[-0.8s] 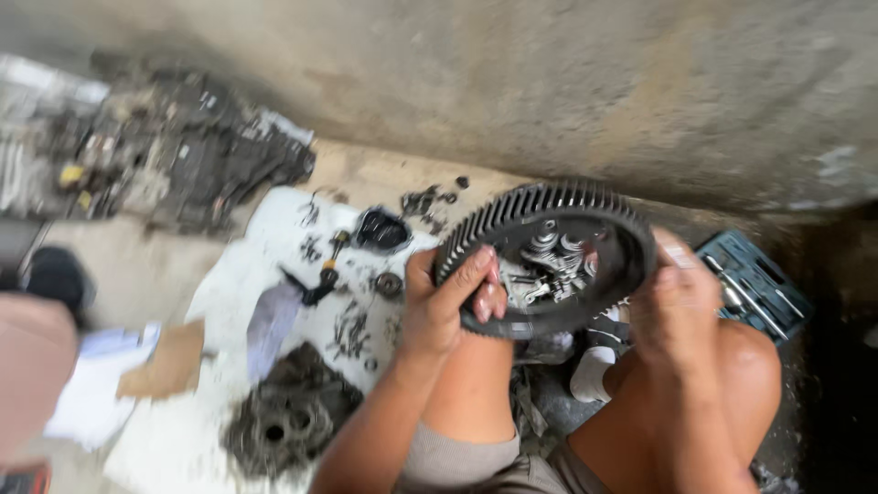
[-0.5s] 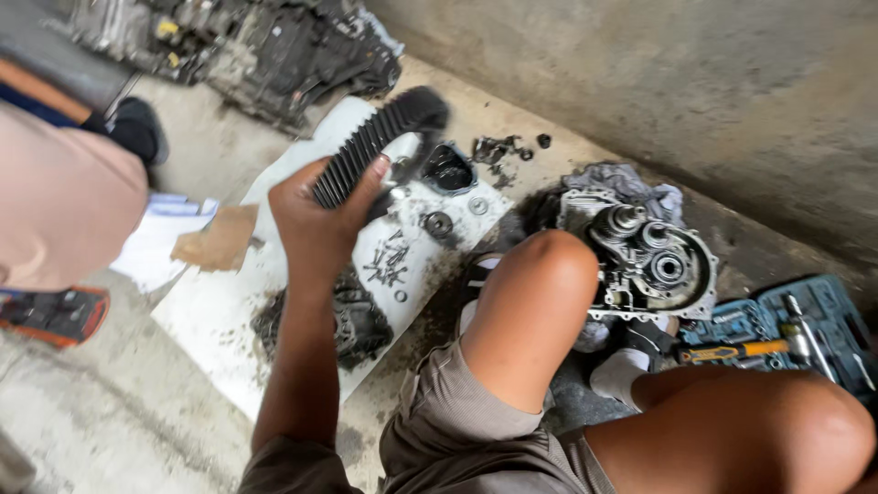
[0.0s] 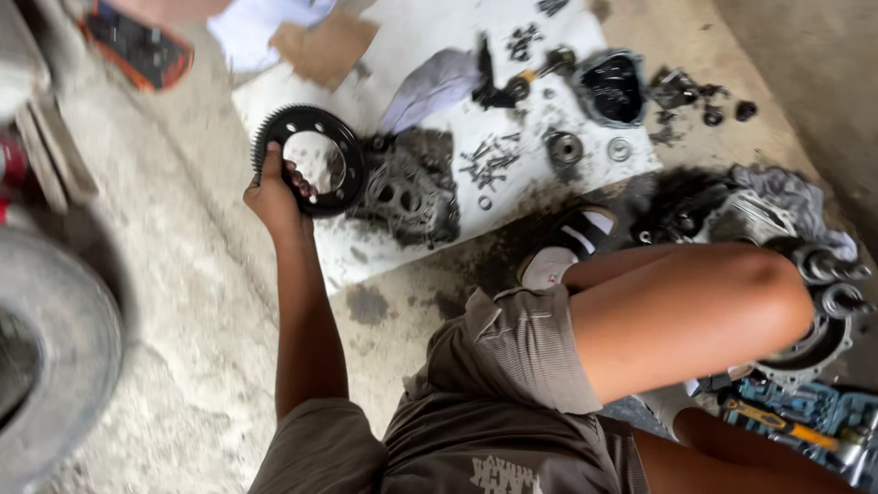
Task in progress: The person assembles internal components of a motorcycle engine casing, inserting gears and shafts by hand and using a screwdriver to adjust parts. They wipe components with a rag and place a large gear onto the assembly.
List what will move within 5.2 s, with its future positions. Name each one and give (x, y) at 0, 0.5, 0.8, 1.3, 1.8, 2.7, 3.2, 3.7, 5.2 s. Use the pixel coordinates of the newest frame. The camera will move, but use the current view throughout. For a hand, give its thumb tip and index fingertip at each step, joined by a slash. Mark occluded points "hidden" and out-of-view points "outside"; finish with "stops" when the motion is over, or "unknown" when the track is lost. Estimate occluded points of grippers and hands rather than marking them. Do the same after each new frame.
large black ring gear: (310, 161) (339, 136) (416, 66) (417, 78) (428, 70) stops
round differential assembly with bearing: (799, 323) (799, 323) hidden hidden hidden (780, 324) (760, 319) (769, 322) (783, 324)
left hand: (274, 146)/(290, 172) (308, 125)/(322, 141) (378, 37)/(399, 55) (399, 81)/(412, 83) (510, 57)/(506, 54) (783, 311)/(776, 281) (742, 303)/(759, 296) (740, 301)/(759, 292) (730, 286)/(730, 275)
right hand: (807, 319)/(781, 293) (659, 244)/(649, 240) (634, 242)/(628, 244) (603, 234)/(597, 238) (870, 372)/(848, 359) (697, 316)/(751, 307) (682, 324)/(727, 298) (694, 322)/(740, 310) (723, 325)/(750, 345)

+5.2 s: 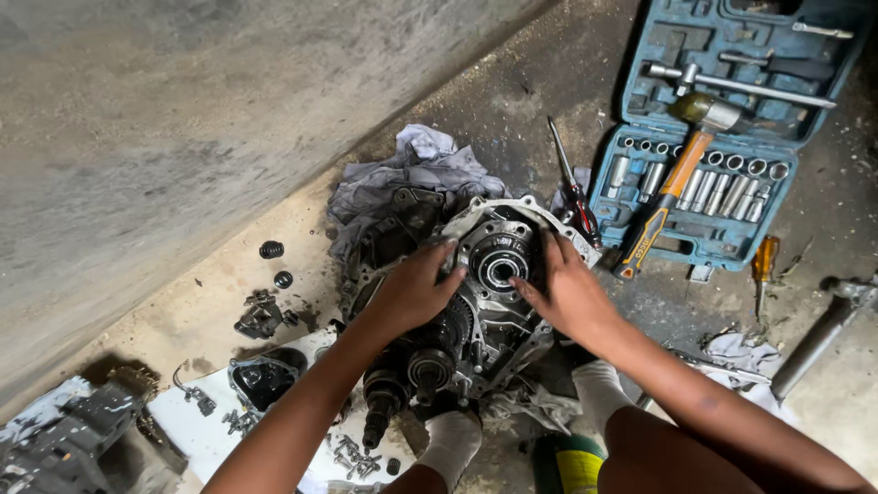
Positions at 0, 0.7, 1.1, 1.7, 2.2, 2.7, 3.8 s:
round differential assembly with bearing: (501, 262) (496, 266) (498, 268) (504, 268) (492, 253) (652, 313) (605, 308)
left hand: (463, 274)/(455, 247) (478, 266)/(454, 239) (490, 289)/(467, 241) (502, 282)/(477, 242) (483, 268)/(459, 235) (657, 340)/(599, 272) (605, 317)/(556, 297)
right hand: (512, 285)/(547, 227) (504, 290)/(538, 249) (504, 296)/(528, 260) (512, 284)/(535, 241) (500, 265)/(509, 226) (681, 336)/(684, 276) (628, 309)/(637, 271)

